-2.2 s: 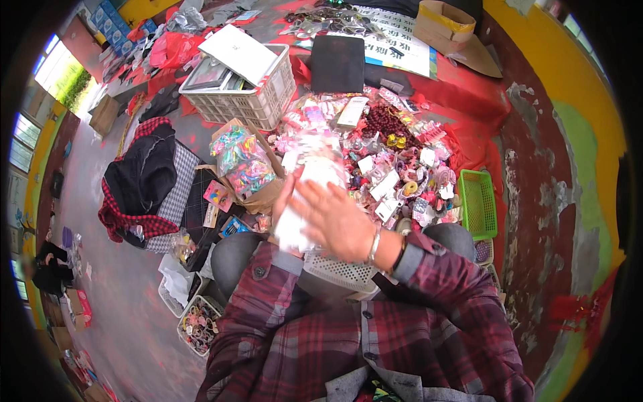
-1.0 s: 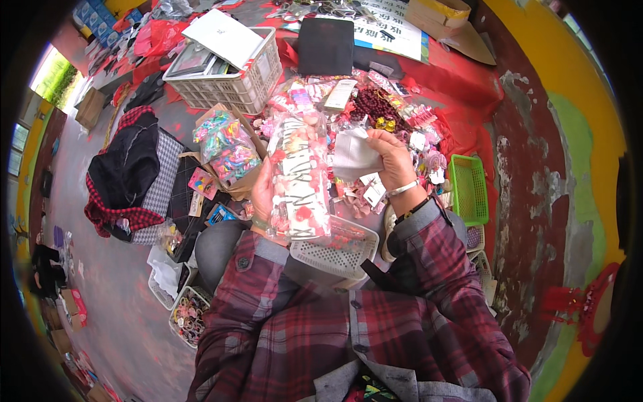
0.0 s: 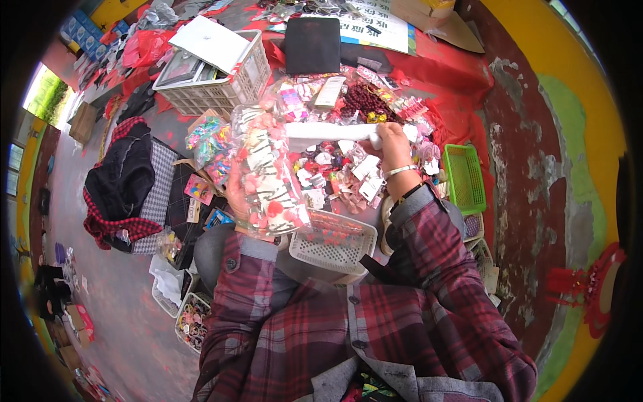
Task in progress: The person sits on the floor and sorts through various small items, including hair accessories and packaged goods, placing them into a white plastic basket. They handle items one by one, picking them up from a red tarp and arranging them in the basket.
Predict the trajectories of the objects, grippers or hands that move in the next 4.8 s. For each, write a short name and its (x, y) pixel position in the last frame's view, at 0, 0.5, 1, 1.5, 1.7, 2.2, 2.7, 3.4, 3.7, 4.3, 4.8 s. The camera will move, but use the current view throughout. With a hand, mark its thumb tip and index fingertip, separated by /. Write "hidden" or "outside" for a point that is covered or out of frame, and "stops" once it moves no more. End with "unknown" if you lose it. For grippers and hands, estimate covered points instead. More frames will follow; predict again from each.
white wiping cloth: (332, 135) (334, 118) (301, 168) (298, 174) (304, 151) (327, 137) (380, 113) (295, 202) (296, 174) (305, 137) (313, 168)
clear packet of pink and cream hair clips: (267, 171) (306, 182) (308, 194) (307, 194) (316, 198) (325, 198) (325, 180) (302, 161) (302, 176) (314, 181) (295, 164)
left hand: (233, 159)/(262, 141) (277, 159)/(308, 148) (278, 162)/(306, 146) (280, 172)/(302, 160) (293, 169)/(313, 164) (307, 172)/(336, 166) (315, 193)/(327, 162) (278, 162)/(300, 150) (281, 160)/(300, 147) (285, 163)/(310, 154) (267, 154)/(289, 141)
right hand: (381, 122)/(379, 123) (337, 163)/(335, 157) (293, 193)/(289, 158) (289, 202)/(279, 169) (294, 149)/(297, 119) (326, 121)/(340, 134) (409, 79)/(386, 86) (291, 197)/(283, 162) (294, 170)/(290, 136) (307, 132)/(312, 106) (318, 158)/(310, 147)

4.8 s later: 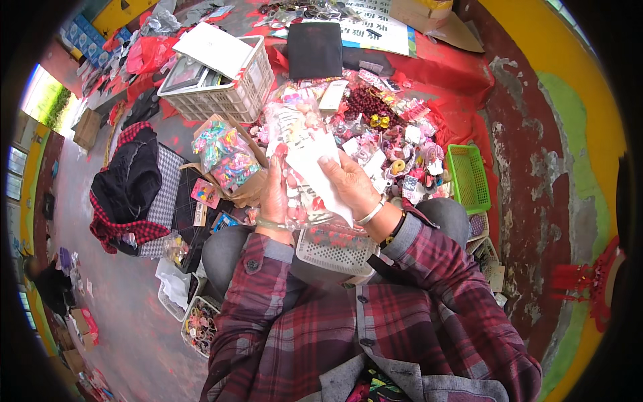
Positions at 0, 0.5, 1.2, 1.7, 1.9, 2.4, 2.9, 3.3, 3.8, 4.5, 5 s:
white wiping cloth: (318, 169) (327, 158) (318, 201) (326, 157) (318, 195) (295, 202) (286, 189) (289, 135) (284, 149) (280, 138) (278, 201)
clear packet of pink and cream hair clips: (299, 166) (317, 178) (286, 160) (322, 184) (293, 155) (273, 158) (287, 163) (299, 186) (284, 182) (299, 194) (283, 161)
left hand: (272, 156)/(293, 144) (301, 170)/(306, 161) (278, 158)/(285, 149) (308, 168)/(313, 163) (289, 159)/(294, 151) (243, 164)/(285, 143) (258, 186)/(281, 158) (262, 170)/(287, 142) (261, 169)/(291, 144) (274, 175)/(303, 157) (263, 183)/(274, 156)
right hand: (322, 159)/(314, 149) (333, 131)/(317, 136) (315, 188)/(312, 183) (324, 137)/(316, 145) (312, 184)/(309, 173) (298, 208)/(293, 172) (293, 230)/(280, 190) (294, 161)/(290, 124) (289, 174)/(291, 138) (287, 152)/(276, 130) (284, 242)/(262, 213)

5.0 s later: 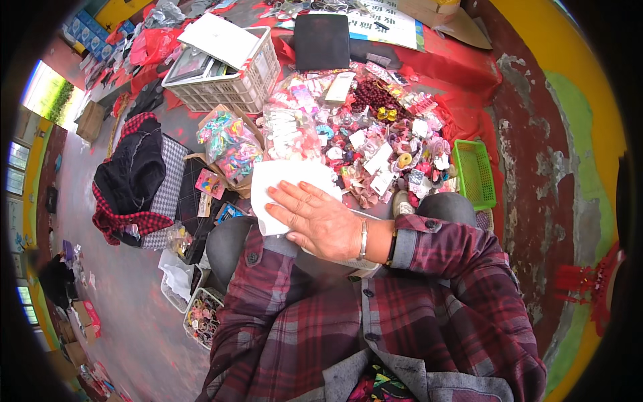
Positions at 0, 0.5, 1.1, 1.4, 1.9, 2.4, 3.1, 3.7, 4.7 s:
white wiping cloth: (286, 191) (290, 180) (285, 199) (285, 195) (290, 199) (311, 157) (301, 171) (338, 141) (384, 147)
clear packet of pink and cream hair clips: (291, 151) (291, 155) (279, 167) (289, 159) (293, 160) (308, 189) (300, 178) (318, 192) (324, 152)
left hand: (271, 173)/(283, 146) (284, 184)/(278, 158) (262, 200)/(268, 169) (266, 187)/(280, 156) (273, 176)/(294, 150) (288, 159)/(311, 141) (277, 177)/(289, 147) (311, 164)/(339, 162) (324, 167)/(322, 142)
right hand: (292, 233)/(270, 202) (298, 213)/(278, 184) (292, 217)/(270, 196) (290, 221)/(266, 195) (300, 229)/(272, 202) (309, 155)/(299, 126) (303, 181)/(290, 154) (335, 121)/(327, 122) (380, 120)/(372, 118)

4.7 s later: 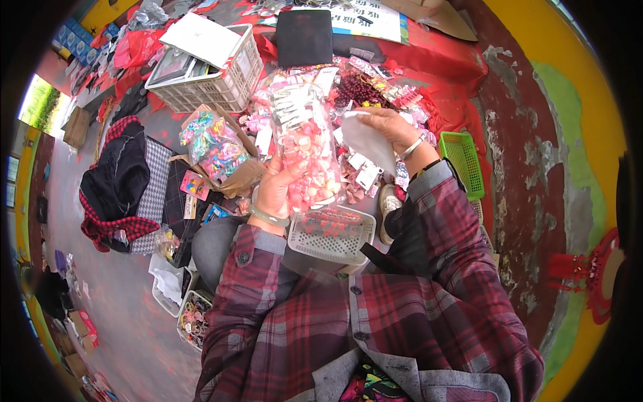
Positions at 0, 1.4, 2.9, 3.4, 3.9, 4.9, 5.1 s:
clear packet of pink and cream hair clips: (304, 149) (324, 225) (324, 223) (328, 182) (327, 181) (321, 184) (320, 185)
small white perforated basket: (332, 234) (332, 234) (323, 218) (324, 183) (320, 181) (322, 190) (320, 192)
left hand: (304, 164)/(302, 138) (215, 154)/(222, 148) (203, 160)/(211, 155) (209, 157)/(217, 153) (203, 166)/(211, 161) (115, 224)/(119, 211) (121, 231)/(127, 216)
right hand: (362, 114)/(354, 112) (333, 209)/(334, 208) (340, 211)/(350, 206) (329, 202)/(325, 198) (322, 218)/(319, 216) (335, 200)/(337, 199) (340, 192)/(344, 191)

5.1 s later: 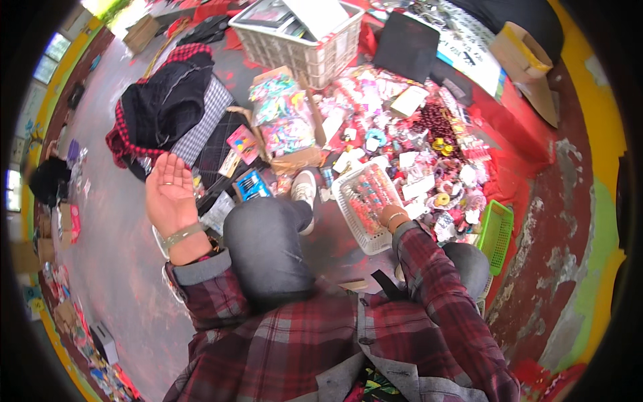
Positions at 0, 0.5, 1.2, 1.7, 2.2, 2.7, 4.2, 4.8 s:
white wiping cloth: hidden (399, 187) (356, 141) (354, 125) (360, 124) (350, 122) (465, 135) (383, 159)
clear packet of red hair clips: (347, 92) (347, 92) (347, 92) (347, 92) (347, 92) (344, 94) (365, 141) (389, 144)
left hand: (153, 167)/(165, 152) (295, 116)/(309, 113) (293, 70)/(305, 69) (296, 68)/(307, 68) (294, 70)/(304, 70) (289, 76)/(300, 75) (335, 120)/(369, 113) (347, 139)/(379, 136)
right hand: (383, 214)/(386, 214) (394, 168)/(391, 164) (362, 136)/(367, 133) (358, 112)/(358, 120) (360, 112)/(362, 122) (354, 124)/(357, 123) (473, 156)/(476, 137) (396, 192)/(396, 161)

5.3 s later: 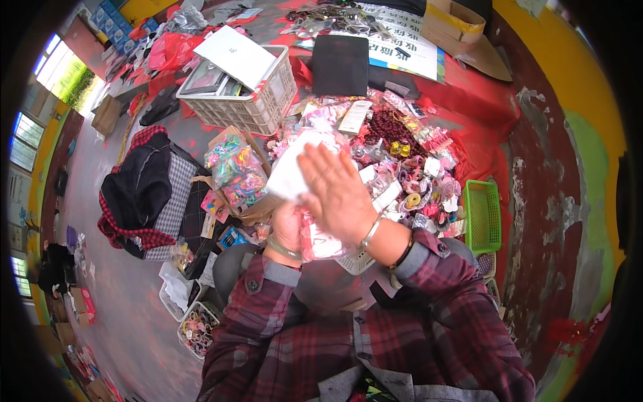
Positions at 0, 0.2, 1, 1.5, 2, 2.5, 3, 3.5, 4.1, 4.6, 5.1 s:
white wiping cloth: (296, 166) (308, 147) (314, 139) (285, 179) (273, 223) (270, 207) (275, 198) (355, 126) (339, 152) (291, 172) (291, 186)
clear packet of red hair clips: (316, 201) (326, 205) (326, 211) (300, 182) (263, 179) (272, 179) (284, 177) (323, 178) (306, 195) (300, 201) (299, 188)
left hand: (293, 185)/(302, 169) (297, 182)/(319, 163) (304, 189)/(316, 164) (265, 184)/(287, 171) (235, 166)/(264, 148) (257, 170)/(285, 152) (266, 184)/(283, 170) (314, 186)/(305, 157) (278, 173)/(302, 162) (272, 182)/(293, 168) (270, 178)/(295, 167)
right hand: (308, 197)/(306, 158) (316, 176)/(324, 139) (322, 168)/(330, 137) (290, 216)/(289, 177) (287, 253)/(277, 214) (293, 228)/(283, 191) (289, 225)/(289, 189) (343, 149)/(324, 155) (338, 157)/(327, 153) (292, 208)/(299, 168) (293, 209)/(296, 173)

